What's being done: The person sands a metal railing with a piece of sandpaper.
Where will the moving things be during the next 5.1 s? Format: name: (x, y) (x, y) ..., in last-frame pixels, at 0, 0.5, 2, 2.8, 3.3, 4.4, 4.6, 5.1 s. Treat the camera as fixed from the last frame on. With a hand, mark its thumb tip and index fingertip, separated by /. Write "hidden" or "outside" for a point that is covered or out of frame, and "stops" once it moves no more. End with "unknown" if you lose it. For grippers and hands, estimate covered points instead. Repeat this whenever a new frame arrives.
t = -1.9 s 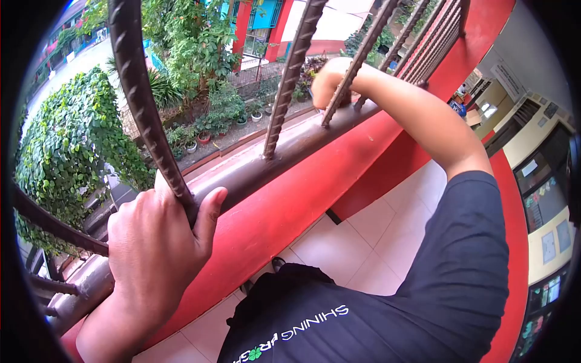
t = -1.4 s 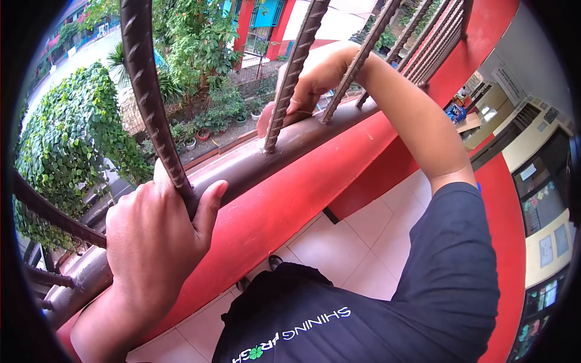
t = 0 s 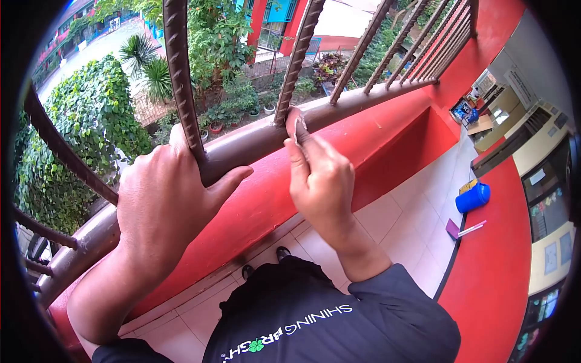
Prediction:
brown sandpaper piece: (297, 126) (294, 133) (366, 232) (295, 131) (347, 121) (331, 132) (344, 121) (375, 105)
left hand: (238, 172)/(179, 158) (238, 173)/(180, 160) (226, 181)/(180, 145) (179, 186)/(130, 171) (172, 187)/(133, 182) (164, 176)/(127, 159) (154, 170)/(124, 173) (122, 171)/(105, 163)
right hand: (304, 132)/(301, 103) (304, 139)/(298, 115) (367, 234)/(366, 232) (301, 167)/(300, 125) (312, 138)/(336, 114) (341, 119)/(342, 101) (348, 112)/(348, 97) (379, 102)/(369, 91)

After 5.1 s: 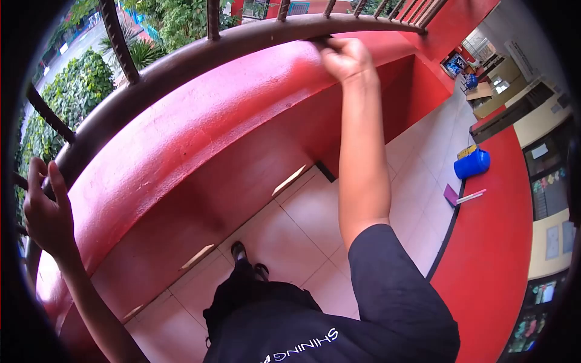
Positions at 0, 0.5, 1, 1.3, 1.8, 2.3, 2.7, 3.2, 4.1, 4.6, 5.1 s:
brown sandpaper piece: (320, 42) (279, 53) (363, 18) (349, 28) (349, 30) (323, 40) (318, 39) (316, 37) (318, 38) (295, 42) (264, 16)
left hand: (48, 165)/(41, 162) (40, 179)/(32, 172) unknown
right hand: (323, 36)/(312, 27) (308, 41)/(292, 32) (360, 41)/(364, 27) (341, 33)/(349, 27) (339, 31)/(349, 24) (307, 35)/(310, 34) (302, 35)/(307, 34) (305, 34)/(308, 34) (309, 34)/(315, 37) (286, 41)/(293, 42) (243, 24)/(269, 10)

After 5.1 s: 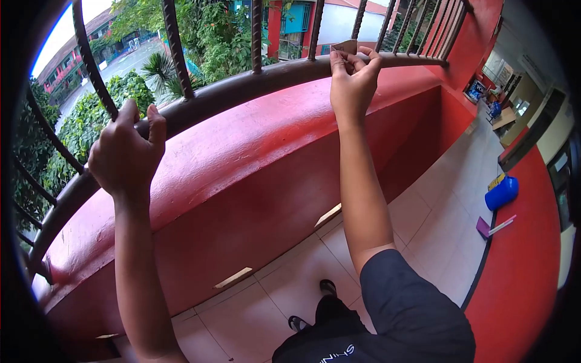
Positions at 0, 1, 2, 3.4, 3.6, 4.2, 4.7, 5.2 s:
brown sandpaper piece: (345, 49) (303, 69) (306, 57) (282, 63) (293, 66) (300, 64) (309, 40) (290, 59)
left hand: (151, 107)/(133, 123) (157, 149)/(137, 115) (153, 146)/(139, 115) (153, 147)/(139, 113) (152, 147)/(140, 113) (155, 152)/(142, 110) (205, 129)/(176, 107) (177, 112)/(173, 110)
right hand: (332, 53)/(347, 46) (301, 74)/(314, 55) (295, 72)/(298, 56) (299, 75)/(282, 55) (303, 80)/(290, 59) (311, 72)/(303, 59) (309, 64)/(294, 40) (304, 78)/(284, 58)

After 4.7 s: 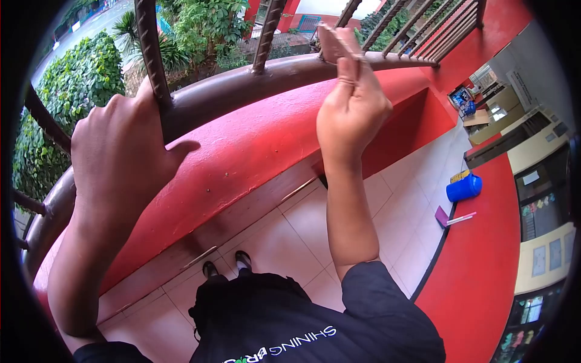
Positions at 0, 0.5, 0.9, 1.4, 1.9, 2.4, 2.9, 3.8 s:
brown sandpaper piece: (334, 44) (302, 59) (374, 129) (363, 111) (287, 75) (287, 59) (273, 79) (222, 103)
left hand: (185, 143)/(146, 113) (148, 119)/(142, 118) (157, 120)/(142, 115) (160, 125)/(141, 114) (156, 120)/(142, 114) (155, 116)/(143, 107) (150, 114)/(144, 105) (122, 130)/(121, 125)
right hand: (325, 71)/(315, 38) (313, 86)/(294, 57) (380, 134)/(378, 124) (363, 113)/(353, 105) (310, 88)/(301, 57) (297, 59)/(283, 50) (275, 108)/(274, 70) (220, 125)/(226, 97)

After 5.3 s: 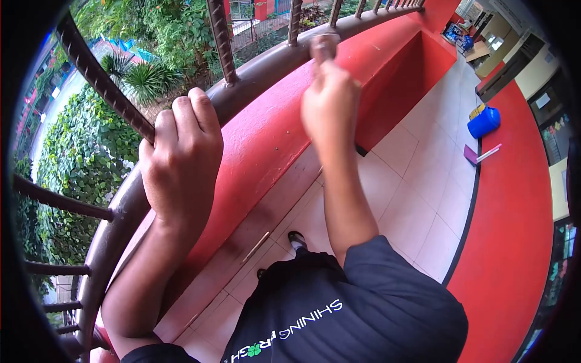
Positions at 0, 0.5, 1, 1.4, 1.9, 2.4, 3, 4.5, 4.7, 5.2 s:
brown sandpaper piece: (324, 46) (333, 53) (295, 84) (321, 63) (330, 57) (307, 69) (271, 99) (252, 113) (323, 58) (260, 104)
left hand: (187, 109)/(189, 104) (188, 109)/(189, 100) (188, 110)/(189, 97) (186, 112)/(189, 95) (184, 117)/(190, 94) (182, 118)/(184, 95) (185, 113)/(186, 97) (178, 127)/(173, 121) (174, 130)/(171, 118) (175, 129)/(171, 117)
right hand: (306, 74)/(301, 74) (312, 72)/(308, 73) (300, 71)/(288, 64) (313, 62)/(297, 51) (328, 51)/(320, 41) (334, 50)/(319, 40) (303, 69)/(293, 53) (263, 98)/(243, 90) (330, 51)/(320, 42) (280, 92)/(257, 88)

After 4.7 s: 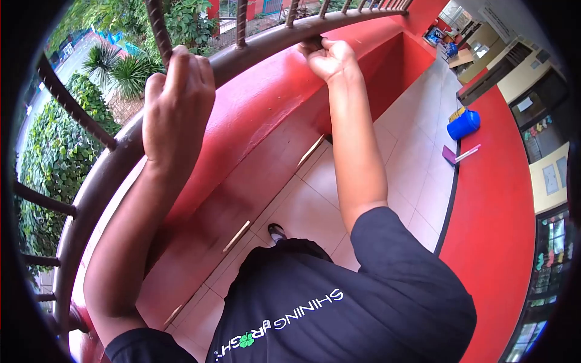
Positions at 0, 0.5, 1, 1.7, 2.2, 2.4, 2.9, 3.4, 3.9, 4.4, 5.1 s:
brown sandpaper piece: (311, 44) (259, 70) (292, 55) (410, 212) (431, 225) (418, 233) (358, 116) (309, 38) (271, 60) (265, 66) (305, 45)
left hand: (187, 78)/(187, 67) (188, 78)/(186, 66) (190, 79)/(186, 69) (203, 87)/(212, 50) (201, 75)/(198, 61) (199, 73)/(193, 64) (202, 76)/(201, 64) (206, 56)/(205, 61) (206, 56)/(206, 60) (204, 57)/(203, 60) (202, 60)/(204, 61)
right hand: (318, 38)/(310, 30) (276, 62)/(258, 57) (303, 49)/(290, 43) (419, 221)/(414, 210) (431, 232)/(432, 219) (422, 236)/(417, 220) (374, 114)/(358, 101) (316, 24)/(304, 19) (321, 12)/(273, 8) (332, 18)/(282, 17) (353, 23)/(301, 22)

